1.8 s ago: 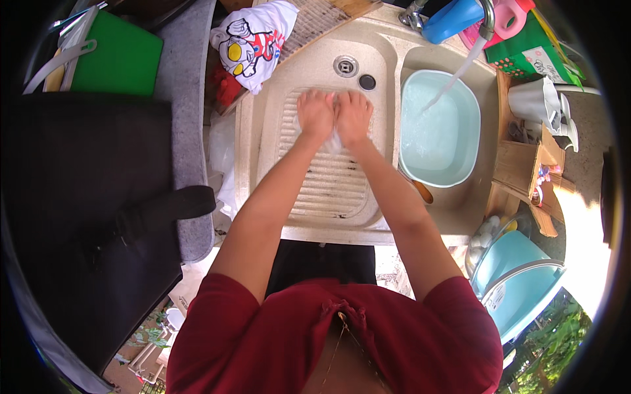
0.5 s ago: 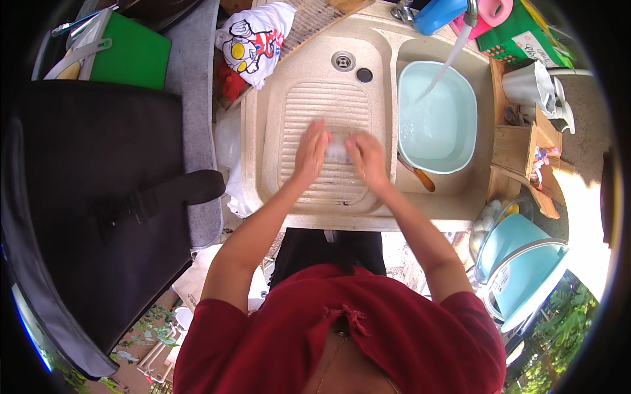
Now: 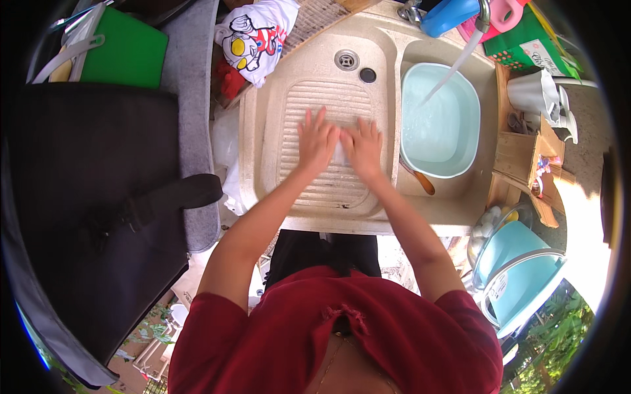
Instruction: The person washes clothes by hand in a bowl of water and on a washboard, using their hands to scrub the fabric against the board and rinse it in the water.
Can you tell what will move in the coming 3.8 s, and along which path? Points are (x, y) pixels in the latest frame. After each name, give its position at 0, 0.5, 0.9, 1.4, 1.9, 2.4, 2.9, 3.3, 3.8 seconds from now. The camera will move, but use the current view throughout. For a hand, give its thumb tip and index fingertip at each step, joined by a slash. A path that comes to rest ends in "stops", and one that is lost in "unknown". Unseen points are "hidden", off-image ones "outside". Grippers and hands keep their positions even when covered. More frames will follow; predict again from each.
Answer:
wet white patterned garment: (340, 150) (345, 139) (339, 153) (336, 144) (372, 149) (355, 140) (414, 136) (427, 127) (435, 126)
left hand: (336, 131)/(334, 128) (340, 116)/(336, 108) (327, 136)/(326, 135) (330, 108)/(329, 109) (317, 135)/(314, 137) (346, 135)/(348, 125) (374, 112)/(385, 119) (423, 133)/(407, 111) (433, 120)/(426, 122)
right hand: (344, 137)/(348, 132) (348, 121)/(360, 114) (340, 145)/(345, 149) (336, 125)/(340, 128) (390, 142)/(393, 136) (378, 155)/(386, 140) (462, 134)/(452, 128) (439, 132)/(451, 130) (438, 127)/(437, 120)

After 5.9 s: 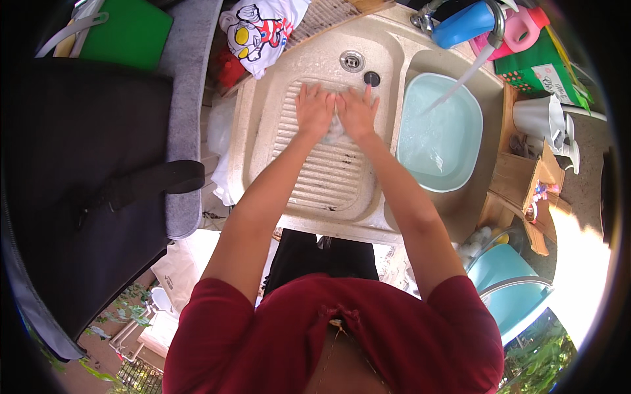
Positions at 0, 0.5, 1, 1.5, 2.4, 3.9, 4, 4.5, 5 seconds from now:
wet white patterned garment: (335, 123) (337, 130) (337, 119) (336, 109) (333, 127) (406, 208) (407, 163) (307, 171) (330, 178)
left hand: (332, 98)/(325, 94) (332, 101)/(327, 99) (331, 100)/(326, 92) (328, 93)/(324, 90) (326, 123)/(329, 133) (363, 156)/(355, 111) (377, 183)/(375, 130) (253, 140)/(304, 131) (324, 136)/(337, 142)
right hand: (342, 98)/(346, 94) (345, 101)/(351, 96) (342, 99)/(348, 92) (340, 99)/(347, 95) (336, 137)/(339, 138) (458, 96)/(447, 83) (486, 93)/(474, 81) (445, 117)/(445, 126) (426, 129)/(415, 134)

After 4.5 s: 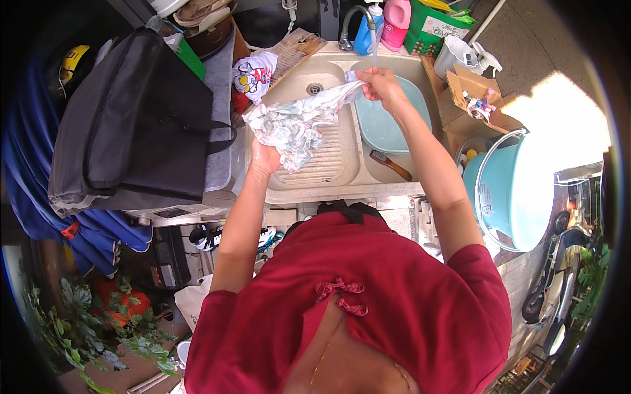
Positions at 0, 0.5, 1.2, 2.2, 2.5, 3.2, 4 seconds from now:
wet white patterned garment: (294, 123) (312, 141) (320, 143) stops
round sink plug: (331, 95) (331, 95) (329, 96) (313, 92) stops
left hand: (261, 118)/(289, 111) (301, 112)/(314, 127) (334, 104)/(325, 94) (323, 109)/(314, 95) (372, 124)/(360, 117) (377, 142)/(371, 129) (368, 142)/(357, 124)
right hand: (356, 72)/(361, 79) (363, 96)/(359, 104) (379, 146)/(381, 153) (401, 147)/(401, 154) (413, 148)/(411, 156) (418, 155)/(420, 150) (424, 142)/(426, 134)

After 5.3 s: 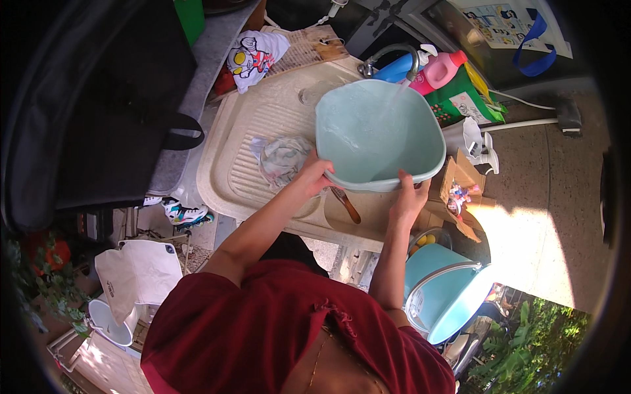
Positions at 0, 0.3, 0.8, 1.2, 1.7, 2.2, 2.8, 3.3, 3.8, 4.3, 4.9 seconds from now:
wet white patterned garment: (283, 161) (283, 161) (283, 161) (283, 161) (283, 161) (283, 161) (290, 166) (293, 119) (292, 115) (280, 152) (285, 134)
light blue plastic basin: (379, 134) (382, 141) (385, 146) (364, 139) (380, 149) (375, 153) stops
left hand: (334, 169)/(335, 147) (337, 178)/(341, 158) (335, 179)/(340, 162) (319, 164)/(317, 140) (348, 159)/(343, 139) (347, 165)/(344, 150) (271, 159)/(274, 147) (274, 121)/(270, 104) (288, 116)/(286, 102) (278, 139)/(274, 135) (284, 118)/(279, 116)
right hand: (404, 170)/(419, 161) (406, 169)/(424, 159) (402, 174)/(428, 167) (379, 190)/(385, 186) (385, 200)/(383, 196) (380, 196)/(383, 197) (321, 171)/(324, 159) (320, 119)/(326, 110) (296, 116)/(306, 110) (285, 141)/(296, 131) (288, 130)/(294, 125)

